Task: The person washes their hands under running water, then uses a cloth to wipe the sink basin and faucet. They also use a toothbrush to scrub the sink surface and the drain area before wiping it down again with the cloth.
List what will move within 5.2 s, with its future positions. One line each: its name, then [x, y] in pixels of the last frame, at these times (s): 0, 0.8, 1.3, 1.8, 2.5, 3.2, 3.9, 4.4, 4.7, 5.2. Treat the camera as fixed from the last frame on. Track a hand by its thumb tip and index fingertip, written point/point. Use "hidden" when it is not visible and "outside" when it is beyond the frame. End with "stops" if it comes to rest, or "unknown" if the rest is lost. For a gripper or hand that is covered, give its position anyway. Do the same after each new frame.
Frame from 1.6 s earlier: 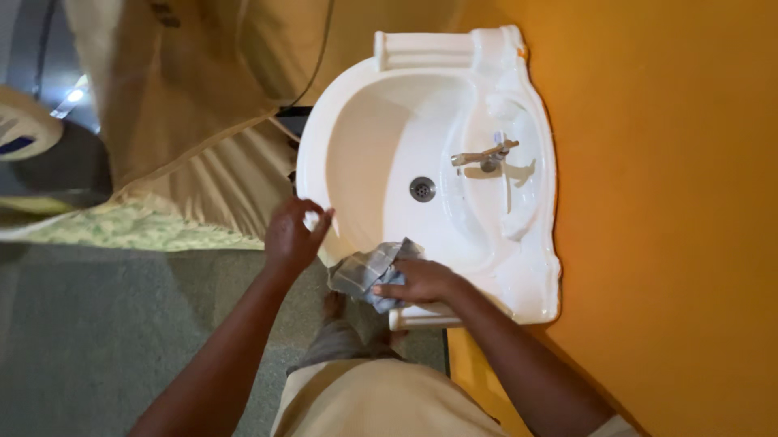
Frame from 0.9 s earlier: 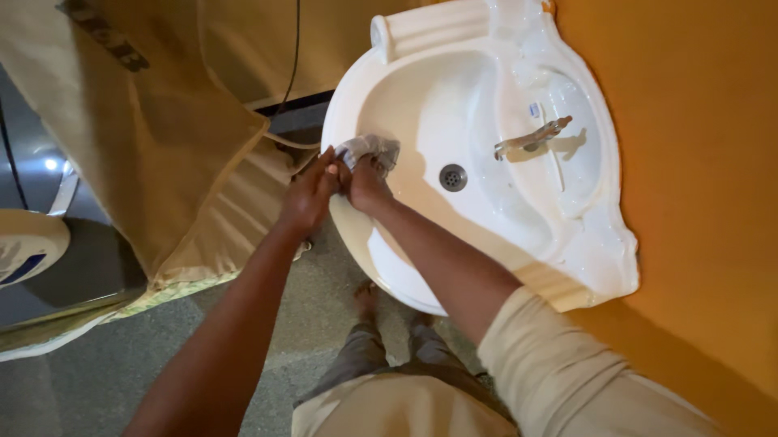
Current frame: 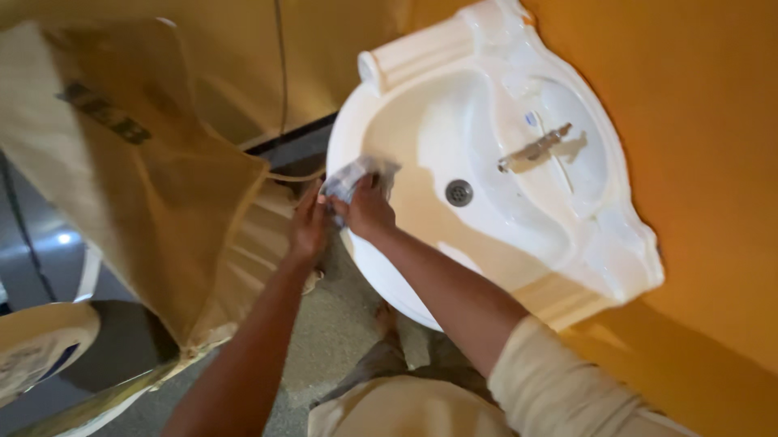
grey checked cloth: [359, 181] [353, 211] [344, 120] [351, 215] [358, 134] [347, 176] [366, 122] [338, 174] [347, 180] [519, 239]
left hand: [320, 193]/[316, 177] [386, 236]/[386, 204] [341, 144]/[339, 126] [395, 240]/[371, 201] [380, 174]/[361, 128] [366, 196]/[352, 158] [363, 115]/[362, 119] [327, 181]/[334, 185] [377, 227]/[368, 200] [563, 256]/[542, 236]
right hand: [333, 201]/[370, 179] [465, 256]/[459, 246] [473, 295]/[461, 290] [459, 285]/[452, 279] [507, 304]/[500, 300] [508, 264]/[500, 260] [465, 272]/[457, 271] [538, 278]/[525, 277] [621, 288]/[603, 286] [664, 318]/[642, 315]

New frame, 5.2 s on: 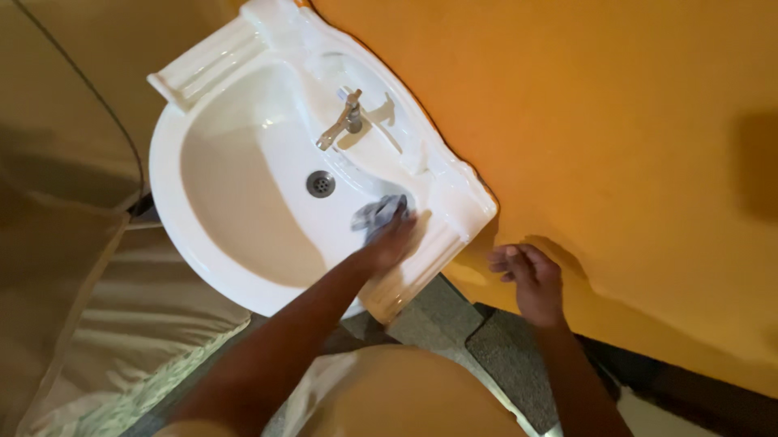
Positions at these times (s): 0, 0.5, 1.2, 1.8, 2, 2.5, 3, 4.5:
grey checked cloth: [381, 216] [319, 259] [392, 236] [368, 258] [371, 255] [434, 217] [442, 229] [434, 227]
left hand: [418, 220]/[408, 206] [343, 289]/[343, 281] [430, 307]/[430, 253] [350, 296]/[364, 281] [331, 270]/[343, 285] [266, 206]/[272, 215] [268, 216]/[274, 221] [283, 225]/[288, 229]
right hand: [511, 249]/[500, 252] [496, 243]/[484, 246] [476, 232]/[469, 235] [346, 270]/[353, 266] [338, 316]/[357, 275] [427, 237]/[458, 209] [417, 229]/[478, 243] [418, 218]/[473, 223]

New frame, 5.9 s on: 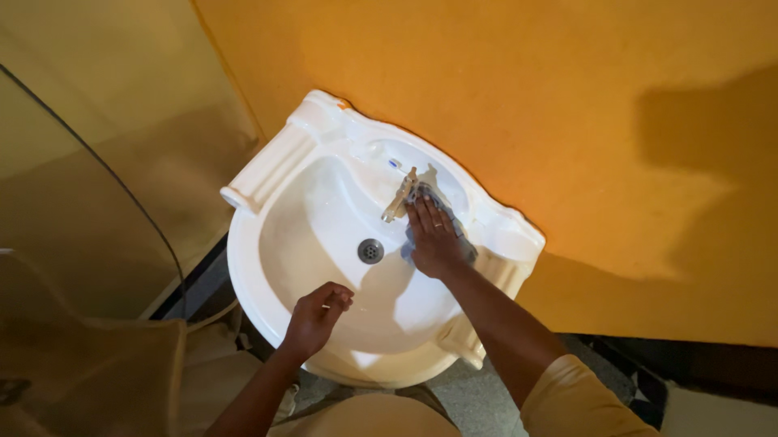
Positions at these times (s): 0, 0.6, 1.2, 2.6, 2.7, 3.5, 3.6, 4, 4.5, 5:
grey checked cloth: [438, 221] [429, 222] [377, 178] [420, 296] [444, 264] [492, 213] [496, 212] [527, 233] [438, 336] [484, 264]
left hand: [342, 297]/[346, 298] [331, 295]/[337, 298] [304, 314]/[310, 316] [317, 277]/[323, 275] [329, 282]/[333, 282] [427, 304]/[426, 306] [421, 312]/[419, 313] [378, 366]/[383, 361] [379, 380]/[388, 372] [382, 376]/[390, 370]
right hand: [415, 248]/[411, 203] [419, 256]/[403, 216] [350, 215]/[360, 171] [418, 339]/[403, 313] [439, 300]/[424, 275] [509, 243]/[501, 215] [517, 246]/[511, 215] [533, 283]/[541, 237] [462, 392]/[443, 346] [487, 326]/[484, 280]

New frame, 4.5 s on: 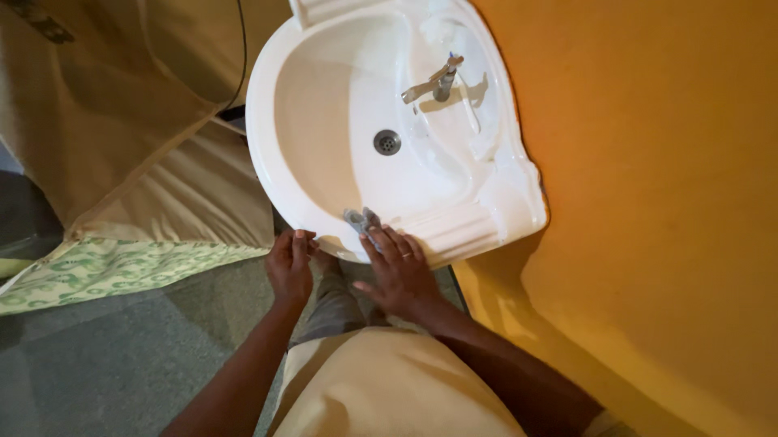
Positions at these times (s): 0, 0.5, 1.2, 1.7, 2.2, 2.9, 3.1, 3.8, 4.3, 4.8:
grey checked cloth: [365, 225] [447, 199] [329, 232] [279, 200] [287, 209] [315, 228] [293, 212] [301, 269] [380, 261] [514, 238]
left hand: [299, 232]/[312, 237] [303, 231]/[314, 235] [281, 239]/[293, 248] [263, 250]/[271, 257] [248, 248]/[256, 252] [251, 237]/[256, 245] [256, 229]/[260, 234] [291, 258]/[301, 232] [368, 248]/[371, 245] [368, 228]/[368, 228]
right hand: [354, 282]/[362, 233] [415, 255]/[437, 211] [341, 293]/[335, 249] [299, 276]/[288, 215] [317, 260]/[298, 225] [328, 260]/[330, 234] [315, 244]/[308, 217] [310, 264]/[324, 244] [347, 288]/[404, 252] [515, 239]/[531, 229]

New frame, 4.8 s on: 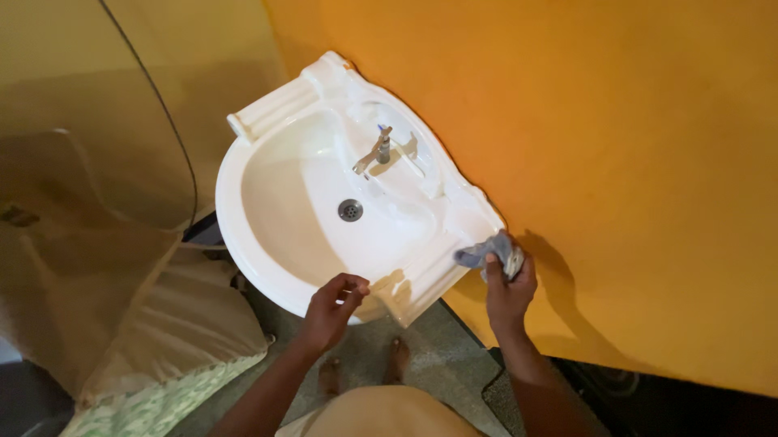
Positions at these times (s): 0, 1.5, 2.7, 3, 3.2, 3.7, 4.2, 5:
grey checked cloth: [491, 255] [427, 241] [432, 217] [423, 219] [416, 207] [391, 225] [380, 228] [365, 234]
left hand: [365, 288]/[364, 288] [308, 294]/[313, 293] [332, 282]/[332, 283] [328, 278]/[330, 279] [312, 281]/[315, 282] [274, 246]/[281, 249] [259, 207]/[269, 211] [259, 191]/[265, 195]
right hand: [492, 255]/[502, 243] [437, 242]/[435, 223] [441, 218]/[431, 215] [424, 227]/[424, 229] [410, 232]/[413, 232] [395, 240]/[398, 238] [378, 235]/[382, 235] [366, 237]/[366, 229]

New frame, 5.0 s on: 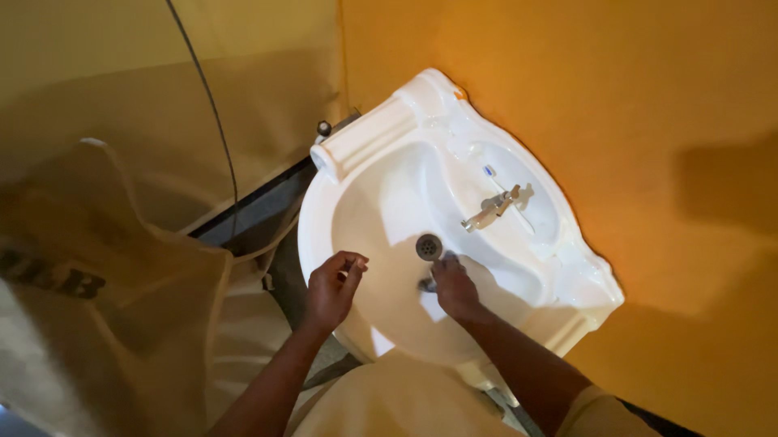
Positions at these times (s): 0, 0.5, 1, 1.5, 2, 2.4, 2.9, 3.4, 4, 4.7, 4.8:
grey checked cloth: [438, 274] [401, 224] [377, 236] [413, 193] [426, 232] [404, 272] [422, 242] [405, 304] [386, 299] [414, 329] [424, 343]
left hand: [361, 262]/[362, 261] [342, 227]/[339, 227] [342, 229]/[340, 229] [340, 232]/[336, 231] [341, 231]/[338, 229] [344, 231]/[339, 230] [341, 234]/[337, 232] [345, 234]/[341, 232] [362, 286]/[354, 262] [387, 363]/[363, 347] [394, 364]/[374, 349]
right hand: [440, 279]/[438, 268] [400, 231]/[401, 217] [370, 262]/[369, 241] [380, 238]/[402, 199] [427, 277]/[422, 247] [404, 300]/[400, 292] [414, 280]/[412, 255] [412, 305]/[404, 284] [393, 311]/[381, 294] [427, 334]/[410, 322] [431, 345]/[419, 329]

